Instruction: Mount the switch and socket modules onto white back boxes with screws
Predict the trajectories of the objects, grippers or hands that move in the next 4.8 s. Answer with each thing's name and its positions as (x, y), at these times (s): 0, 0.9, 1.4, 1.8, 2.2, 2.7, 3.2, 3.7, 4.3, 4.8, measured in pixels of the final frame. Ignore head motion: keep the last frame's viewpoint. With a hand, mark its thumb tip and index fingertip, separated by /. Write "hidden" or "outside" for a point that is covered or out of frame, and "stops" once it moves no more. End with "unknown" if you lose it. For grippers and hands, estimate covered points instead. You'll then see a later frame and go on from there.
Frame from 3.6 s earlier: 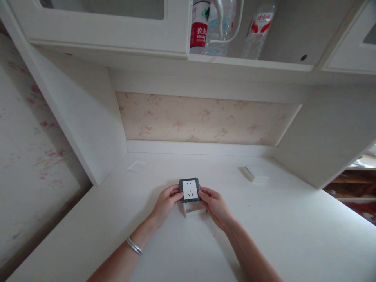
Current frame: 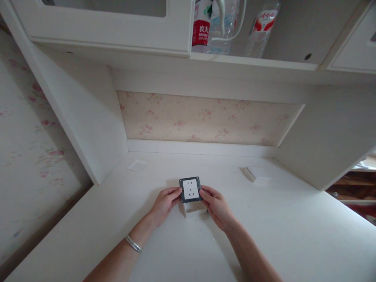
white socket module with dark frame: (190, 190) (190, 190) (191, 189) (190, 190) (190, 190) (188, 193) (185, 194) (183, 197) (183, 195) (186, 192)
left hand: (183, 189)/(187, 187) (182, 190)/(182, 184) (182, 190)/(181, 187) (185, 194)/(185, 189) (186, 192)/(186, 190) (186, 193)/(186, 192) (189, 196)/(191, 193) (188, 195)/(189, 194) (187, 195)/(188, 194) (153, 182)/(153, 183)
right hand: (201, 191)/(198, 187) (200, 192)/(197, 188) (201, 190)/(198, 187) (201, 190)/(199, 186) (201, 192)/(201, 185) (199, 193)/(199, 188) (194, 197)/(194, 190) (191, 200)/(191, 191) (191, 198)/(191, 193) (196, 194)/(197, 190)

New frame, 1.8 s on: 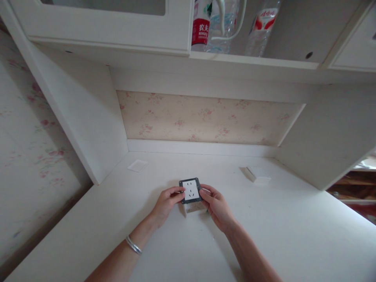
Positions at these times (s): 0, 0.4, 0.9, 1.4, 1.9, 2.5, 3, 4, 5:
white socket module with dark frame: (190, 190) (190, 190) (188, 194) (185, 194) (183, 197) (183, 195) (186, 192) (191, 188) (136, 163)
white open back box: (194, 207) (194, 207) (194, 207) (194, 207) (194, 207) (194, 207) (194, 207) (194, 207) (188, 198)
left hand: (185, 194)/(185, 189) (186, 192)/(186, 190) (186, 193)/(186, 192) (189, 196)/(191, 193) (188, 196)/(189, 194) (187, 195)/(188, 194) (153, 182)/(153, 183) (184, 194)/(184, 206) (135, 167)/(134, 170)
right hand: (201, 190)/(199, 186) (201, 192)/(201, 185) (199, 194)/(199, 188) (194, 197)/(194, 190) (191, 200)/(191, 191) (191, 198)/(191, 193) (196, 194)/(197, 190) (202, 190)/(204, 188) (200, 210)/(199, 217)

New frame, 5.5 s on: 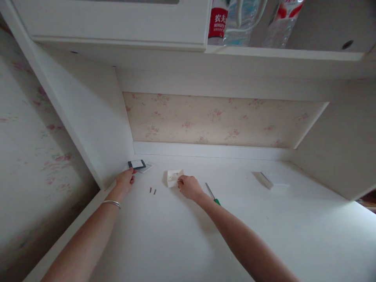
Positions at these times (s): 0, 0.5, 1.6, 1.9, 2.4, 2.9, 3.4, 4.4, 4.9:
white open back box: (175, 178) (163, 160) stops
green-handled screwdriver: (216, 201) (216, 201) (242, 202) (239, 204) (235, 204) (209, 217) (194, 227) (202, 247) (202, 247)
switch module on white back box: (275, 180) (275, 180) (275, 180) (275, 180) (275, 180) (275, 180) (275, 180) (275, 179) (241, 190)
small metal screw: (150, 190) (150, 190) hidden hidden (133, 178) (135, 171) stops
small metal screw: (155, 192) (155, 192) (154, 187) (151, 183) (146, 178) stops
right hand: (180, 182)/(179, 184) (174, 180)/(170, 170) (236, 209)/(232, 201) (234, 211)/(228, 203) (234, 210)/(229, 201) (208, 220)/(203, 218) (194, 226)/(193, 221) (268, 182)/(284, 178) (240, 195)/(250, 184)

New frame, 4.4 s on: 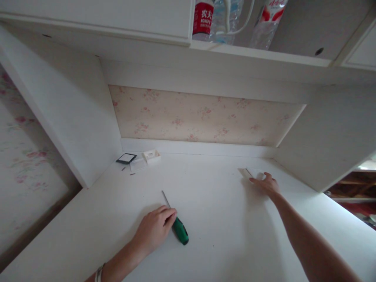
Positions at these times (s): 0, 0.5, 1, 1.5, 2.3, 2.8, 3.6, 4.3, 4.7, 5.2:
green-handled screwdriver: (175, 221) (175, 221) (175, 221) (175, 221) (175, 221) (175, 221) (175, 221) (172, 217) (221, 186) (236, 205)
switch module on white back box: (257, 175) (227, 185) (196, 195) (186, 199) (191, 202) stops
white square cover frame: hidden hidden (196, 193) (186, 197) (192, 202) (192, 200) (157, 176) (152, 172) stops
left hand: (175, 214)/(179, 216) (173, 213)/(176, 208) (192, 219)/(187, 193) (183, 212)/(179, 187) (184, 214)/(184, 193) (185, 210)/(187, 199) (156, 183)/(156, 179) (169, 185)/(171, 181) (172, 190)/(173, 185) (196, 211)/(193, 191)
right hand: (251, 177)/(266, 173) (225, 190)/(235, 180) (195, 207)/(203, 190) (200, 203)/(202, 192) (197, 216)/(200, 191) (197, 214)/(202, 189) (203, 203)/(202, 199) (183, 231)/(175, 219) (243, 191)/(235, 188) (264, 186)/(254, 189)

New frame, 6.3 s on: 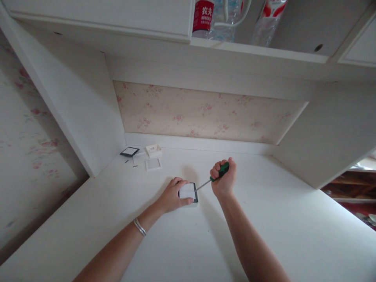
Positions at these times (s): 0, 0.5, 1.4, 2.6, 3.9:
green-handled screwdriver: (213, 178) (213, 183) (221, 187) (219, 186) (212, 187)
right hand: (231, 159)/(223, 165) (225, 165)/(220, 172) (241, 178)/(234, 183) (235, 176)/(230, 180) (211, 177)/(211, 178)

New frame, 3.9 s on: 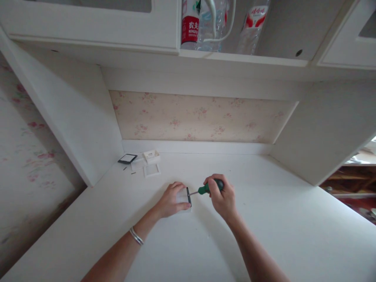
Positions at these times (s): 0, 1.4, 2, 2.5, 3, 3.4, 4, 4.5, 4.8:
green-handled screwdriver: (202, 190) (212, 194) (205, 201) (209, 192) (210, 190) (208, 191) (206, 193) (209, 190) (206, 197)
white switch rocker cap: (184, 195) (184, 196) (184, 195) (183, 191) (156, 176) (151, 174) (149, 171) stops
left hand: (190, 207)/(188, 188) (189, 208)/(187, 188) (189, 209)/(187, 189) (186, 195)/(187, 188) (154, 175)/(154, 173) (149, 174)/(148, 172) (148, 175)/(147, 172) (176, 202)/(176, 184) (177, 211)/(179, 188)
right hand: (207, 181)/(208, 182) (224, 187)/(223, 190) (214, 213)/(206, 199) (215, 201)/(211, 191) (215, 198)/(212, 190) (214, 199)/(211, 190) (213, 201)/(209, 192) (222, 190)/(218, 188) (219, 192)/(217, 193)

